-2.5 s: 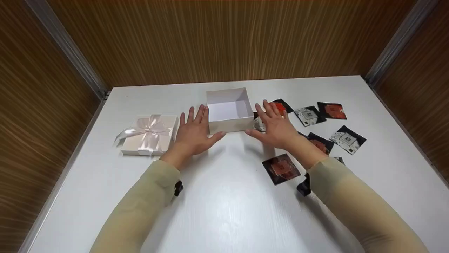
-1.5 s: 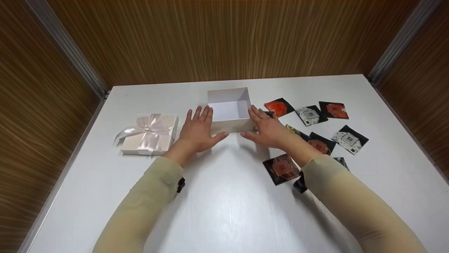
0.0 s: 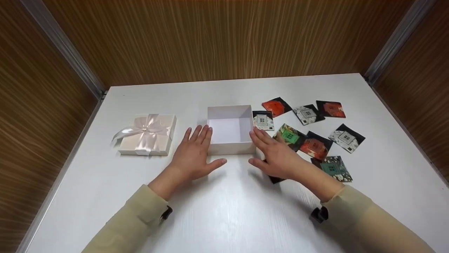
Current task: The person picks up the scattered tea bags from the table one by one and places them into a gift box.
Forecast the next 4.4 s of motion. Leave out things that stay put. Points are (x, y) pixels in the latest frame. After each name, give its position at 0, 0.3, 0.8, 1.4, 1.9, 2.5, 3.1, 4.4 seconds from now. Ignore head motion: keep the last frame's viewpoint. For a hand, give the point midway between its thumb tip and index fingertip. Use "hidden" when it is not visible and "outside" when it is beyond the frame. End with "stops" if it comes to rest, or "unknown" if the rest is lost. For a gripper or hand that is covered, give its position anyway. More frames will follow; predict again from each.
open white gift box: (231, 130) (231, 135) (232, 142) (233, 148) stops
left hand: (221, 142) (222, 147) (222, 156) unknown
right hand: (254, 145) (255, 150) (257, 160) (258, 168) (259, 170) (258, 170) (260, 169) (353, 130)

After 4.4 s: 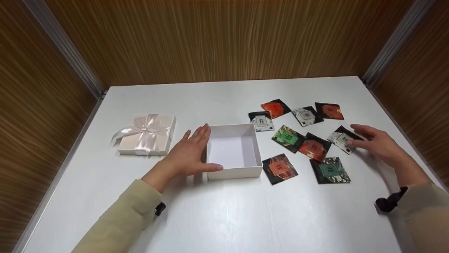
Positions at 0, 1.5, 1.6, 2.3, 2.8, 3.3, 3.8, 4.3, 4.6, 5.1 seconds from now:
white and black tea bag: (345, 140) (350, 136) (351, 136) (348, 121) (290, 112) (247, 121) (228, 139) (220, 144) stops
right hand: (352, 132) (356, 130) (357, 130) (351, 117) (296, 111) (253, 120) (235, 139) (227, 143) stops

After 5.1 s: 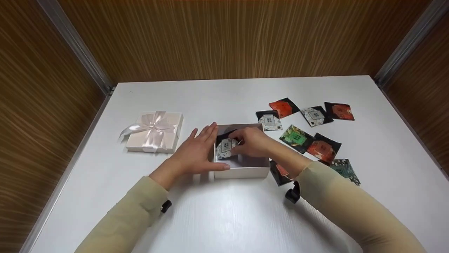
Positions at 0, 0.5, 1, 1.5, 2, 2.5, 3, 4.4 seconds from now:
right hand: (234, 144) (255, 127) (320, 121) (344, 143) (342, 157) (338, 163) (336, 162) (342, 162)

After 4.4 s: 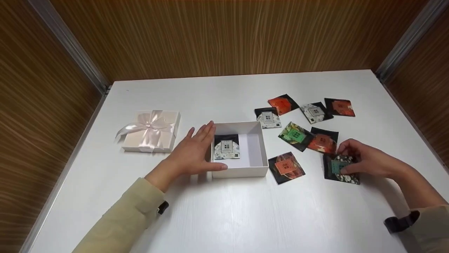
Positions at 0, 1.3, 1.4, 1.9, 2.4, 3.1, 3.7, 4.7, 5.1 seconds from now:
dark green floral tea bag: (341, 168) (338, 146) (336, 141) (301, 128) (269, 129) (240, 140) (227, 142) (226, 146) (226, 147)
right hand: (343, 160) (344, 139) (341, 137) (315, 122) (277, 126) (247, 135) (235, 135) (231, 140) (232, 141)

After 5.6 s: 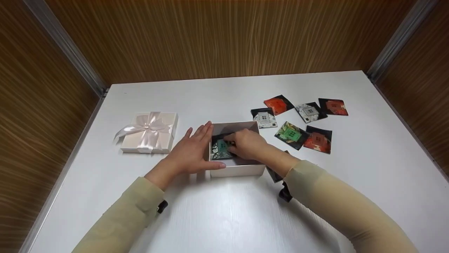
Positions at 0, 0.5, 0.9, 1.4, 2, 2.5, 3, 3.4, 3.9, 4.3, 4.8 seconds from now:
right hand: (230, 142) (232, 134) (263, 110) (317, 109) (325, 128) (323, 134) (322, 136) (322, 136) (323, 135) (324, 135) (326, 132)

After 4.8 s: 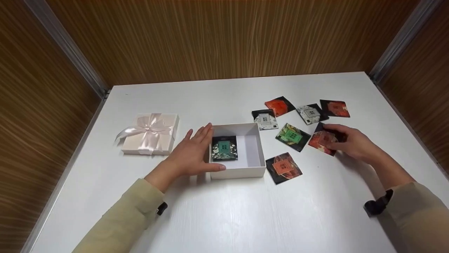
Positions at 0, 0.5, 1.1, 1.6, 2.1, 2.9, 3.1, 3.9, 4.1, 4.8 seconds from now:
red and black tea bag: (326, 139) (331, 132) (317, 119) (281, 114) (253, 122) (232, 141) (228, 143) (225, 145) stops
right hand: (328, 134) (336, 124) (323, 110) (288, 106) (259, 116) (237, 134) (234, 135) (230, 137) (228, 139) (228, 142)

